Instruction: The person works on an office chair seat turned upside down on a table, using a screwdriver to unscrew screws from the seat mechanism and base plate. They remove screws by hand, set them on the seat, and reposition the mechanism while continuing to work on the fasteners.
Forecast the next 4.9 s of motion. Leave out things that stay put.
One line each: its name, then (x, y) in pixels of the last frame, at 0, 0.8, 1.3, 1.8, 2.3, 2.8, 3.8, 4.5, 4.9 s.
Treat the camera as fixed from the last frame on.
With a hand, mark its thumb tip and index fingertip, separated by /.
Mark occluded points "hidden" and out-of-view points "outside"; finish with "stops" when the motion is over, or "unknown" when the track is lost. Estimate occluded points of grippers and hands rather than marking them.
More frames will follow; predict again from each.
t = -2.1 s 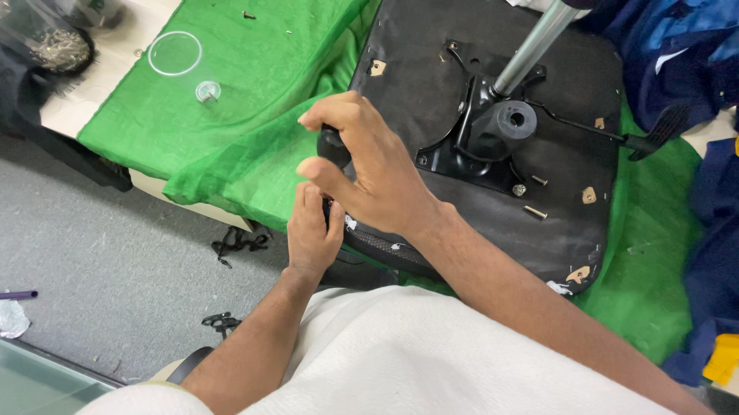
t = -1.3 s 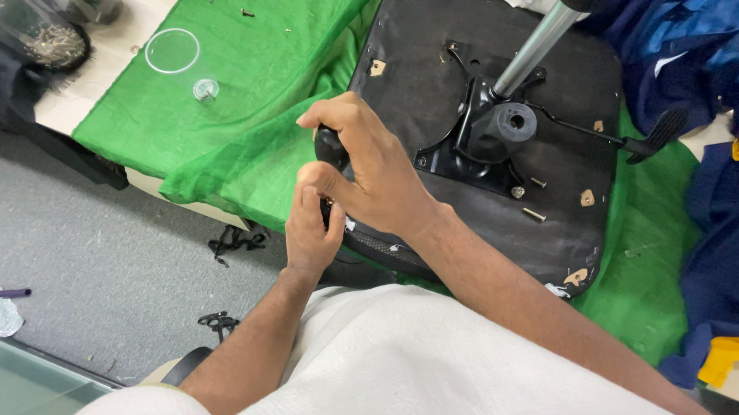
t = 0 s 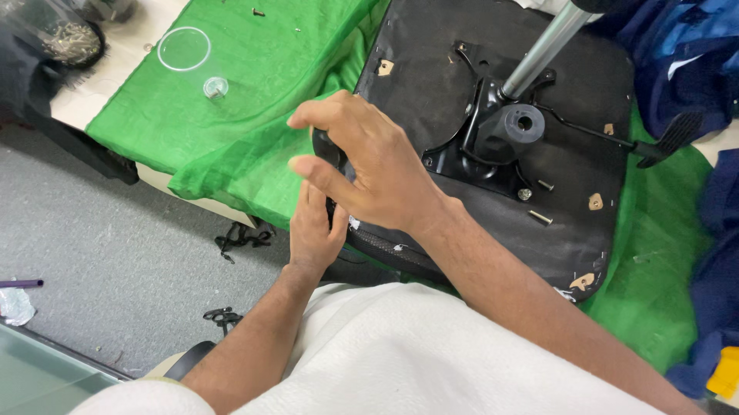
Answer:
black-handled screwdriver: (327, 150) (338, 150) (330, 152) (325, 154) (325, 150) (328, 151) (334, 149) (331, 137) (335, 136)
left hand: (346, 202)/(331, 176) (342, 197)/(332, 189) (341, 196)/(332, 191) (342, 199)/(327, 183) (340, 200)/(328, 185) stops
right hand: (293, 164)/(293, 118) (298, 150)/(317, 134) (292, 153)/(300, 129) (302, 161)/(287, 120) (290, 174)/(289, 120) (293, 171)/(294, 110) (295, 159)/(310, 119) (300, 156)/(311, 103) (318, 151)/(315, 104)

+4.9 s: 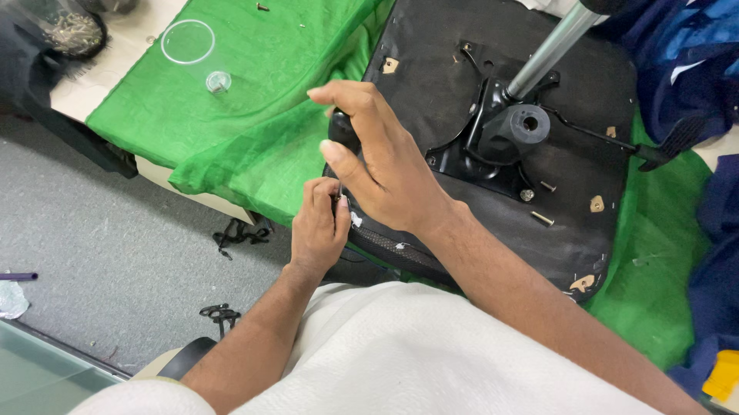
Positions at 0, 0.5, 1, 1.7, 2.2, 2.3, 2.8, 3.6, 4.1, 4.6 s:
black-handled screwdriver: (343, 136) (342, 136) (347, 139) (358, 154) (355, 152) (350, 140) (352, 147) (352, 159) (351, 156) (351, 147)
right hand: (325, 151)/(324, 103) (309, 160)/(321, 104) (314, 159)/(327, 112) (323, 163)/(341, 129) (315, 163)/(333, 127) (328, 151)/(333, 122) (322, 157)/(334, 126) (312, 178)/(316, 121) (332, 173)/(331, 125) (326, 173)/(340, 108)

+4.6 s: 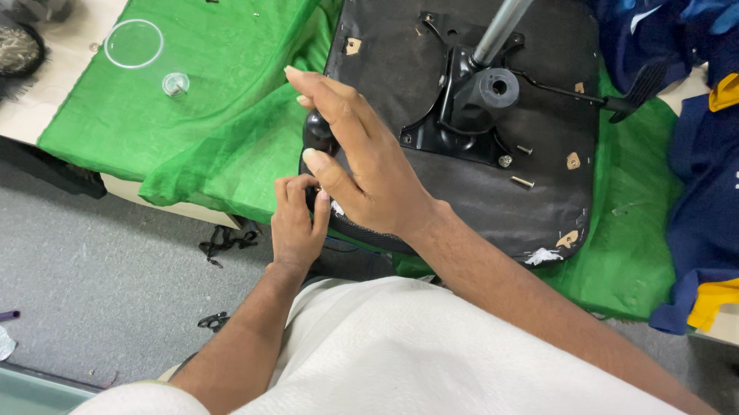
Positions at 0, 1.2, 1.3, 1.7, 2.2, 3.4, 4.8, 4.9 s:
black-handled screwdriver: (319, 137) (320, 143) (318, 135) (315, 135) (320, 116) (294, 133) (307, 142) (317, 156)
right hand: (297, 167)/(301, 97) (275, 166)/(286, 113) (296, 153)/(296, 105) (285, 161)/(286, 93) (306, 136)/(310, 80) (273, 163)/(263, 94) (274, 178)/(274, 122) (271, 173)/(278, 123)

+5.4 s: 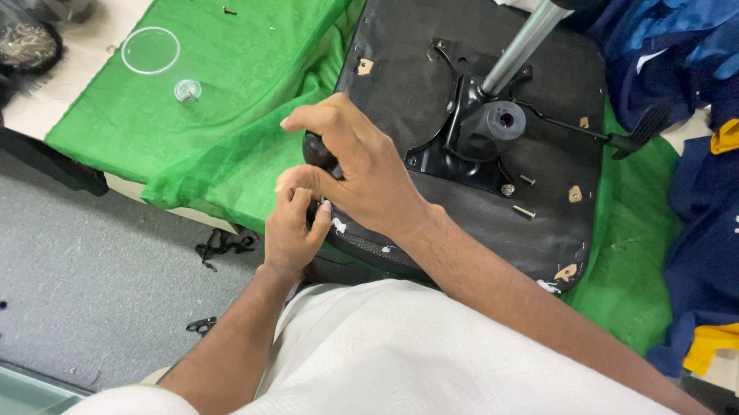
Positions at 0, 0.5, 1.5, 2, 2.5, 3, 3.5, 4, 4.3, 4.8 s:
black-handled screwdriver: (319, 154) (321, 150) (323, 143) (325, 139) (312, 150) (318, 151) (310, 161) (300, 157) (322, 144) (465, 152)
left hand: (327, 206)/(316, 201) (325, 206)/(318, 196) (324, 202)/(317, 191) (326, 205)/(318, 194) (324, 205)/(314, 190) (325, 205)/(312, 190) (323, 208)/(311, 175) (324, 206)/(311, 195) (327, 204)/(315, 193) (352, 187)/(346, 180)
right hand: (281, 175)/(286, 117) (287, 168)/(296, 111) (294, 167)/(298, 106) (296, 165)/(303, 104) (304, 167)/(294, 114) (280, 182)/(291, 140) (273, 182)/(288, 136) (276, 173)/(269, 135) (288, 138)/(308, 117) (508, 91)/(514, 98)

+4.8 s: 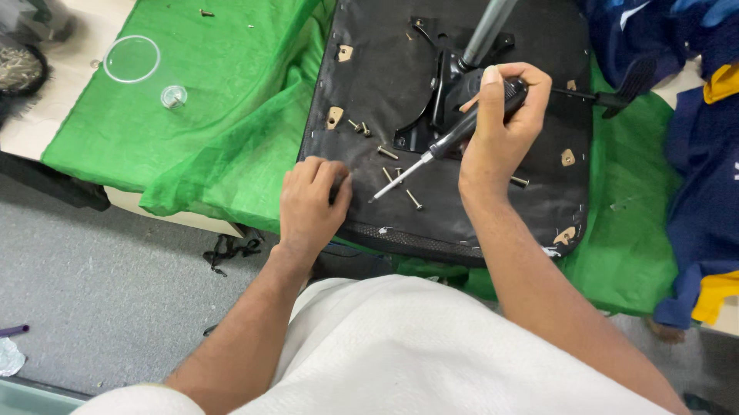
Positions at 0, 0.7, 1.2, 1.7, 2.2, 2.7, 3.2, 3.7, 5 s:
black-handled screwdriver: (456, 135) (591, 197) (632, 185) (714, 222) (733, 246) (723, 242) (711, 240) (728, 250) (702, 239)
silver screw: (400, 174) hidden hidden (593, 228) (590, 250) (588, 248) (602, 256) stops
silver screw: (413, 199) (440, 205) (453, 197) stops
left hand: (349, 179)/(343, 172) (430, 197)/(428, 189) (431, 192)/(430, 187) (594, 223)/(608, 224) (589, 254)/(586, 248) (588, 256)/(591, 244) (594, 266)/(586, 254) stops
right hand: (493, 71)/(500, 77) (672, 159)/(672, 164) (708, 149)/(725, 143) outside outside outside outside outside (737, 211)/outside

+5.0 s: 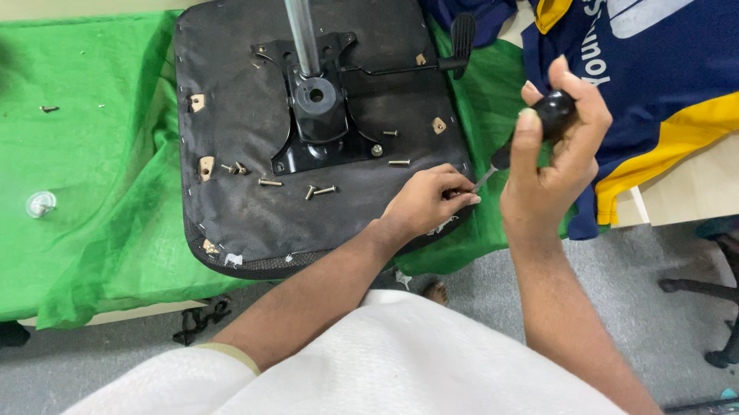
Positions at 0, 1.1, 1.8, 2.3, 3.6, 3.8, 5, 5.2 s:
black-handled screwdriver: (512, 150) (529, 151) (516, 148) (516, 146) (521, 154) (527, 149) (524, 153) (523, 165)
right hand: (525, 114)/(557, 92) (552, 112)/(573, 85) (524, 114)/(563, 80) (518, 108)/(555, 78) (508, 101)/(548, 100) (547, 114)/(564, 98) (524, 106)/(553, 104) (539, 113)/(559, 109)

